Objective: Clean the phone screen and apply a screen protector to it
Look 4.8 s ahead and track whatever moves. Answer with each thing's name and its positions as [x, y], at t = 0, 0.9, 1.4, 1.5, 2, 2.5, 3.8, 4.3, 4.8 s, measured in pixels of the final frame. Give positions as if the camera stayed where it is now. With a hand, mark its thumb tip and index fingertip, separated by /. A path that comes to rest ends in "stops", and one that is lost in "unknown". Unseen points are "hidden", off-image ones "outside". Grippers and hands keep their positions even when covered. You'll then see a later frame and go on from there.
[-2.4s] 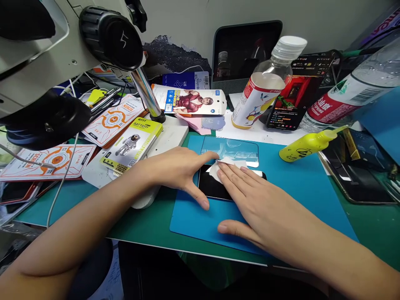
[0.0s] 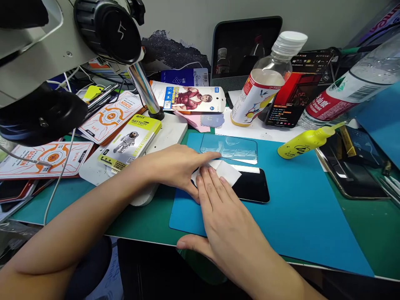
white cleaning cloth: [218, 174] [258, 177] [217, 175] [217, 176] [256, 184] [269, 187] [282, 199] [294, 200] [294, 200]
left hand: [201, 196]/[219, 156] [205, 207]/[220, 154] [200, 198]/[220, 153] [201, 198]/[220, 153] [203, 205]/[220, 155] [203, 204]/[219, 156] [206, 205]/[219, 157] [211, 204]/[219, 156] [210, 206]/[217, 161]
right hand: [171, 245]/[196, 175] [217, 223]/[239, 172] [175, 236]/[196, 178] [179, 237]/[197, 180] [232, 243]/[237, 189] [258, 228]/[255, 188] [283, 186]/[259, 182] unknown

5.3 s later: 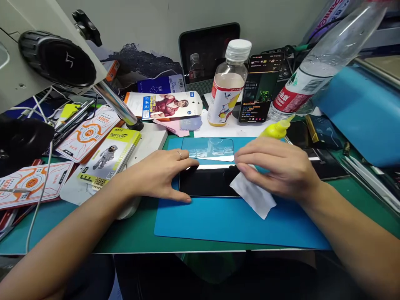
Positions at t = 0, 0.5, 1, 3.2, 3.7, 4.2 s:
yellow needle-tip squeeze bottle: [273, 133] [273, 133] [265, 138] [263, 167] [238, 167] [247, 169]
left hand: [190, 198]/[196, 166] [190, 194]/[197, 167] [190, 195]/[196, 166] [202, 204]/[196, 177] [204, 192]/[197, 158] [201, 203]/[196, 162]
right hand: [238, 161]/[236, 167] [283, 122]/[301, 96] [248, 146]/[253, 140] [239, 178]/[251, 174] [232, 180]/[219, 156] [242, 176]/[237, 156]

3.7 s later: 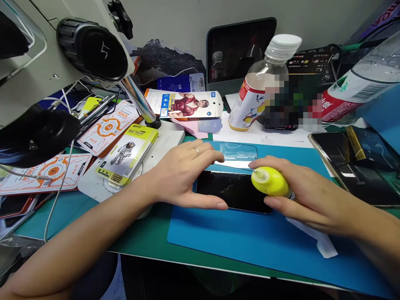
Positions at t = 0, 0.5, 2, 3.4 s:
yellow needle-tip squeeze bottle: [272, 182] [280, 185] [246, 180] [287, 181]
left hand: [234, 209]/[223, 167] [227, 221]/[219, 169] [216, 218]/[207, 174] [214, 219]/[208, 175]
right hand: [262, 196]/[248, 167] [273, 194]/[269, 170] [245, 189]/[236, 172] [286, 184]/[273, 170]

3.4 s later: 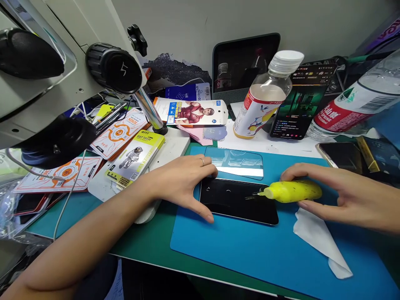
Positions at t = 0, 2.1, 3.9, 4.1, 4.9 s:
white cleaning cloth: [320, 238] [320, 238] [320, 238] [308, 227] [238, 170]
yellow needle-tip squeeze bottle: [292, 192] [319, 159] stops
left hand: [217, 227]/[211, 182] [218, 227]/[212, 182] [217, 225]/[212, 182] [216, 225]/[211, 182] [226, 176]/[224, 177]
right hand: [292, 195]/[278, 180] [370, 184]/[387, 102] unknown

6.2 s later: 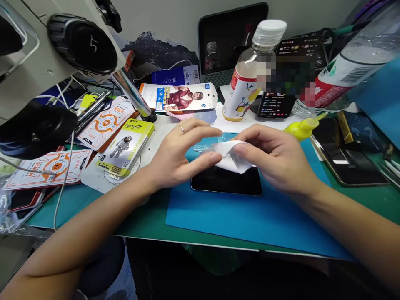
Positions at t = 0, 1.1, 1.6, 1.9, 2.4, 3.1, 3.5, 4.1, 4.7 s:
white cleaning cloth: [233, 157] [241, 160] [229, 159] [235, 151] [240, 134] [203, 174] [225, 150] [202, 173] [202, 176]
left hand: [225, 160]/[226, 137] [234, 151]/[232, 135] [224, 134]/[219, 143] [214, 128]/[221, 130] [201, 202]/[207, 153] [197, 196]/[197, 162] [197, 194]/[196, 162] [197, 194]/[194, 162] [197, 196]/[192, 162]
right hand: [229, 145]/[235, 149] [234, 147]/[241, 161] [226, 160]/[230, 163] [234, 145]/[233, 147] [237, 138]/[236, 144] [210, 174]/[200, 169] [231, 147]/[218, 143] [211, 178]/[197, 172] [203, 210]/[197, 177]

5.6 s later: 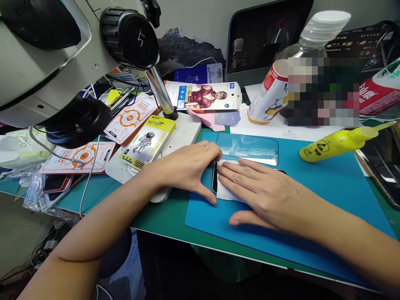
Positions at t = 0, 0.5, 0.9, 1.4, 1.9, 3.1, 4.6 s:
left hand: [220, 204]/[216, 165] [220, 205]/[215, 166] [220, 205]/[217, 165] [224, 208]/[215, 166] stops
right hand: [225, 219]/[216, 178] [222, 219]/[216, 180] [234, 213]/[224, 179] [225, 219]/[215, 178] [222, 217]/[214, 181] [233, 210]/[222, 186] [234, 237]/[214, 184]

